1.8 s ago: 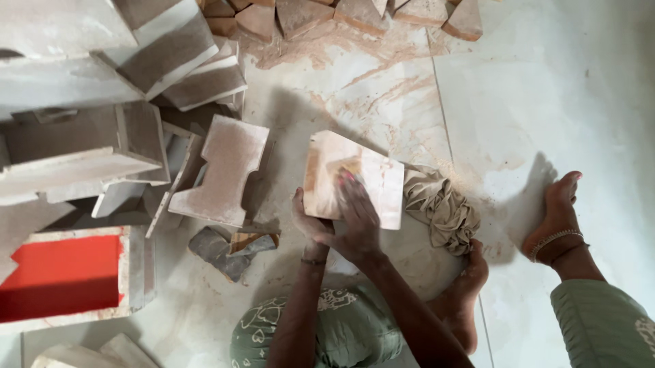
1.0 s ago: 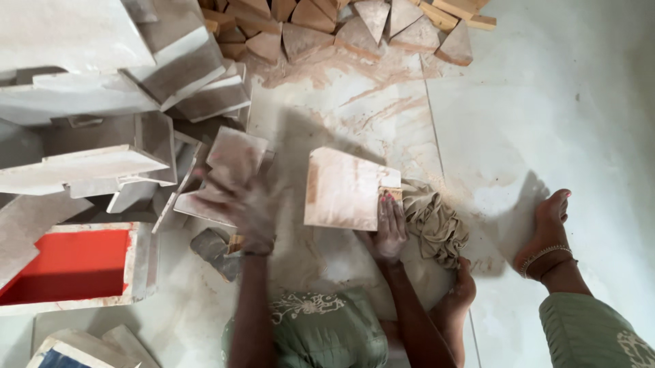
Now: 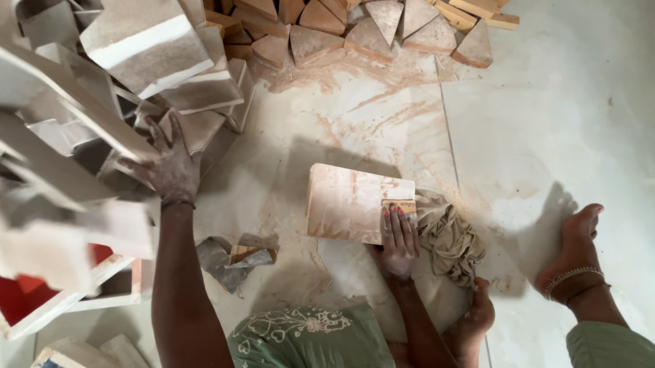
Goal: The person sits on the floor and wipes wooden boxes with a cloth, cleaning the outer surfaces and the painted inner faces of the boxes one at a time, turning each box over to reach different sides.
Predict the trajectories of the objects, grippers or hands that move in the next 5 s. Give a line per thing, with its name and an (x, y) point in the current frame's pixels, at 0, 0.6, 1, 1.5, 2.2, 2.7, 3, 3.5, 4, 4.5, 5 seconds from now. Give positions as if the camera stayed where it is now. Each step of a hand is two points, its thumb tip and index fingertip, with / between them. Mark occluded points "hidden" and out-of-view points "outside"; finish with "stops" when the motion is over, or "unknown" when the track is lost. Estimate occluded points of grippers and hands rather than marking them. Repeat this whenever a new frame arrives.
piece of sandpaper: (398, 211) (399, 210) (398, 210) (400, 211) (396, 208) (395, 208) (380, 209) (389, 207) (391, 208) stops
large wooden box with red interior: (51, 284) (51, 284) (51, 284) (51, 284) (51, 284) (51, 284) (51, 284) (51, 284) (45, 282) (56, 288) (114, 302)
wooden box with brown interior: (115, 281) (115, 281) (115, 281) (115, 281) (115, 281) (115, 281) (115, 281) (115, 281) (115, 281) (115, 281) (175, 283)
grey notched wooden stand: (61, 220) (61, 220) (61, 220) (61, 220) (49, 271) (89, 252) (165, 169) (192, 141) (191, 152) stops
grey notched wooden stand: (194, 135) (169, 122) (143, 129) stops
left hand: (208, 153)/(171, 112) (190, 146)/(147, 109) (243, 141)/(251, 93) (204, 122)/(168, 65) (64, 323)/(63, 327) (61, 286)/(53, 293) (126, 190)/(116, 193) (160, 156)/(134, 153) (150, 257)/(108, 242) (149, 315)/(113, 278) (172, 312)/(167, 294)
right hand: (365, 232)/(388, 211) (364, 232)/(388, 210) (364, 232)/(388, 210) (366, 233)/(388, 210) (365, 234)/(385, 209) (366, 236)/(384, 210) (364, 235)/(370, 215) (366, 239)/(376, 211) (369, 236)/(378, 211) (368, 241)/(378, 215) (365, 241)/(377, 216)

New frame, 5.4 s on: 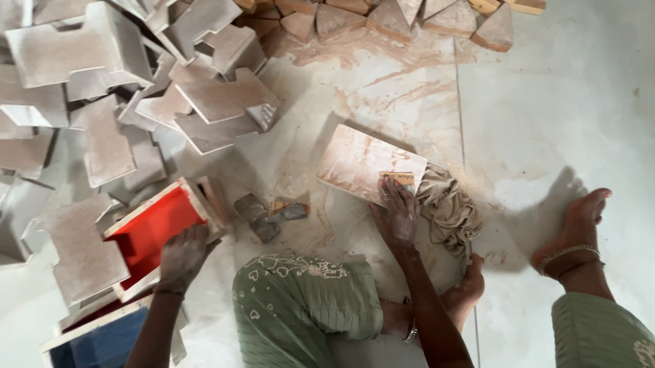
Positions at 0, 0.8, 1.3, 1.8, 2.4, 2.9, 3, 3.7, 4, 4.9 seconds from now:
small wooden box with red interior: (372, 167) (374, 166) (374, 166) (374, 166) (426, 173) (385, 179) (386, 185) (417, 205) (412, 211) (418, 209)
piece of sandpaper: (396, 183) (399, 184) (400, 184) (399, 184) (462, 188) (394, 201) (402, 205) hidden hidden hidden
large wooden box with red interior: (159, 235) (228, 221) (258, 217) stops
wooden box with brown interior: (209, 208) (163, 229) (198, 224) stops
grey notched wooden stand: (84, 247) (84, 247) (84, 247) (53, 223) (142, 164) (142, 164) (142, 164) hidden hidden hidden
left hand: (216, 242)/(200, 232) (266, 234)/(243, 207) (200, 230)/(156, 219) (121, 233)/(51, 226) (370, 188)/(346, 149) (371, 202)/(376, 149) (364, 216)/(366, 160) (375, 224)/(379, 175) (379, 225)/(376, 172) (382, 223)/(381, 177)
right hand: (372, 206)/(384, 184) (375, 208)/(387, 187) (375, 207)/(389, 185) (372, 207)/(387, 184) (437, 209)/(447, 190) (390, 228)/(393, 213) (399, 213)/(404, 201) (366, 216)/(377, 191) (416, 178)/(435, 154) (422, 169)/(437, 140)

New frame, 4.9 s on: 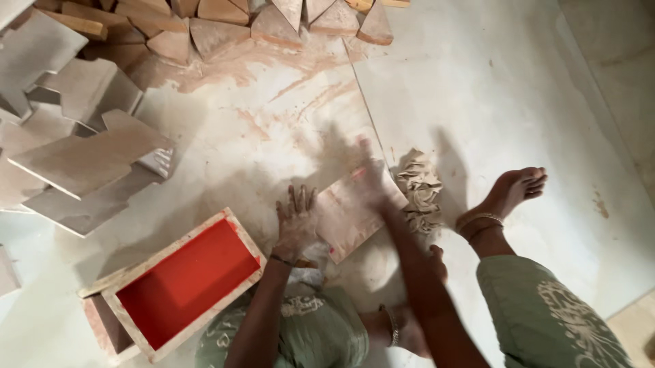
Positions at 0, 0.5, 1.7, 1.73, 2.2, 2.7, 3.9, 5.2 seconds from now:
small wooden box with red interior: (355, 210) (352, 211) (346, 191) (346, 191) (345, 191) (356, 185) (356, 184) (345, 193)
piece of sandpaper: hidden hidden (389, 166) (387, 169) (387, 168) (409, 165) hidden hidden
left hand: (325, 233)/(311, 188) (324, 243)/(308, 193) (316, 222)/(306, 181) (317, 221)/(307, 181) (336, 229)/(306, 181) (336, 194)/(315, 183) (348, 211)/(321, 199) (300, 203)/(305, 198)
right hand: (349, 174)/(355, 141) (349, 181)/(360, 144) (356, 203)/(372, 173) (347, 210)/(360, 179) (373, 176)/(410, 163) (409, 175)/(410, 168) (404, 212)/(411, 186) (336, 163)/(341, 134)

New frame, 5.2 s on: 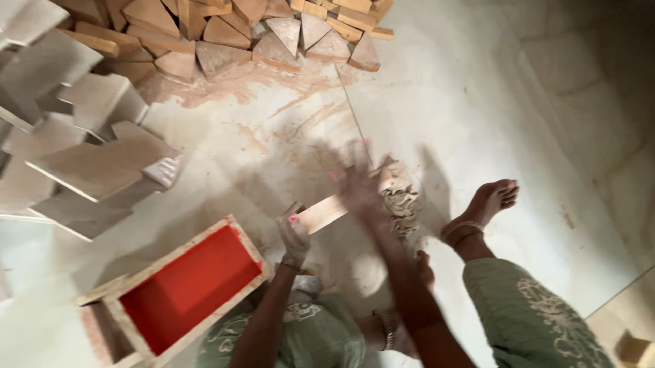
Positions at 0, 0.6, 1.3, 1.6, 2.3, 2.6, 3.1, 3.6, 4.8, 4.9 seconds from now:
piece of sandpaper: hidden hidden hidden hidden hidden (327, 207) (315, 221) (337, 209) (349, 210) (351, 209)
left hand: (299, 211)/(302, 208) (300, 213)/(296, 200) (295, 205)/(300, 205) (288, 205)/(304, 212) (307, 193)/(309, 198) (300, 195)/(309, 203) (290, 197)/(299, 204) (283, 201)/(302, 209) (297, 208)/(302, 205) (297, 208)/(303, 209)
right hand: (331, 175)/(336, 148) (342, 175)/(337, 153) (308, 208)/(307, 182) (359, 177)/(359, 162) (400, 164)/(385, 172) (322, 183)/(315, 177) (314, 191)/(306, 190) (318, 170)/(322, 133) (337, 177)/(331, 175) (341, 173)/(335, 171)

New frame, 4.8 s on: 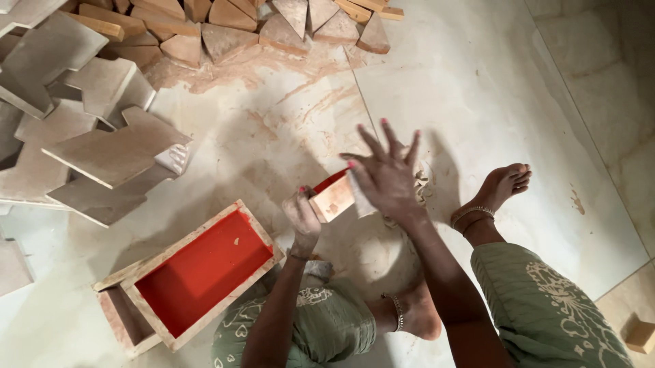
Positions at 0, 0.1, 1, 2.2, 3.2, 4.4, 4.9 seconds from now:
small wooden box with red interior: (350, 187) (350, 187) (356, 194) (351, 190) (340, 188) (326, 181) (342, 197)
piece of sandpaper: (361, 196) (363, 195) (375, 174) hidden hidden (362, 190) (349, 201)
left hand: (308, 194)/(312, 191) (308, 194)/(313, 195) (310, 194)/(319, 202) (316, 194)/(313, 186) (301, 193)/(295, 183) (281, 175)/(291, 165) (299, 186)/(299, 199)
right hand: (350, 163)/(343, 161) (354, 159)/(347, 157) (372, 139)/(382, 153) (293, 200)/(302, 178) (342, 167)/(354, 163) (368, 150)/(359, 161) (356, 163)/(346, 162)

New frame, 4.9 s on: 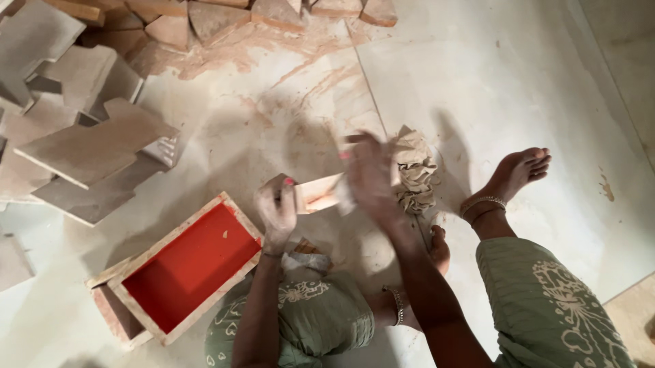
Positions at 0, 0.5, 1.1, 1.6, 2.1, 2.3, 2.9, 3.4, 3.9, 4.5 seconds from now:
small wooden box with red interior: (338, 190) (344, 184) (336, 172) (340, 176) (340, 176) (337, 174) (340, 172) (342, 174) (337, 177) (348, 191)
piece of sandpaper: (346, 194) (389, 183) (378, 198) (379, 196) hidden hidden hidden hidden (370, 149) (389, 170)
left hand: (291, 180)/(293, 192) (295, 180)/(293, 174) (309, 172)/(290, 164) (314, 177)/(294, 172) (311, 178)/(290, 180) (307, 175)/(290, 180) (299, 171)/(291, 178) (313, 188)/(292, 180) (309, 190)/(290, 187) (310, 186)/(299, 169)
right hand: (353, 153)/(343, 152) (411, 164)/(405, 160) (403, 181)/(401, 180) (384, 168)/(394, 178) (357, 178)/(358, 179) (400, 165)/(403, 173) (358, 172)/(365, 167) (350, 179)/(356, 189) (376, 124)/(380, 128) (401, 142)/(406, 149)

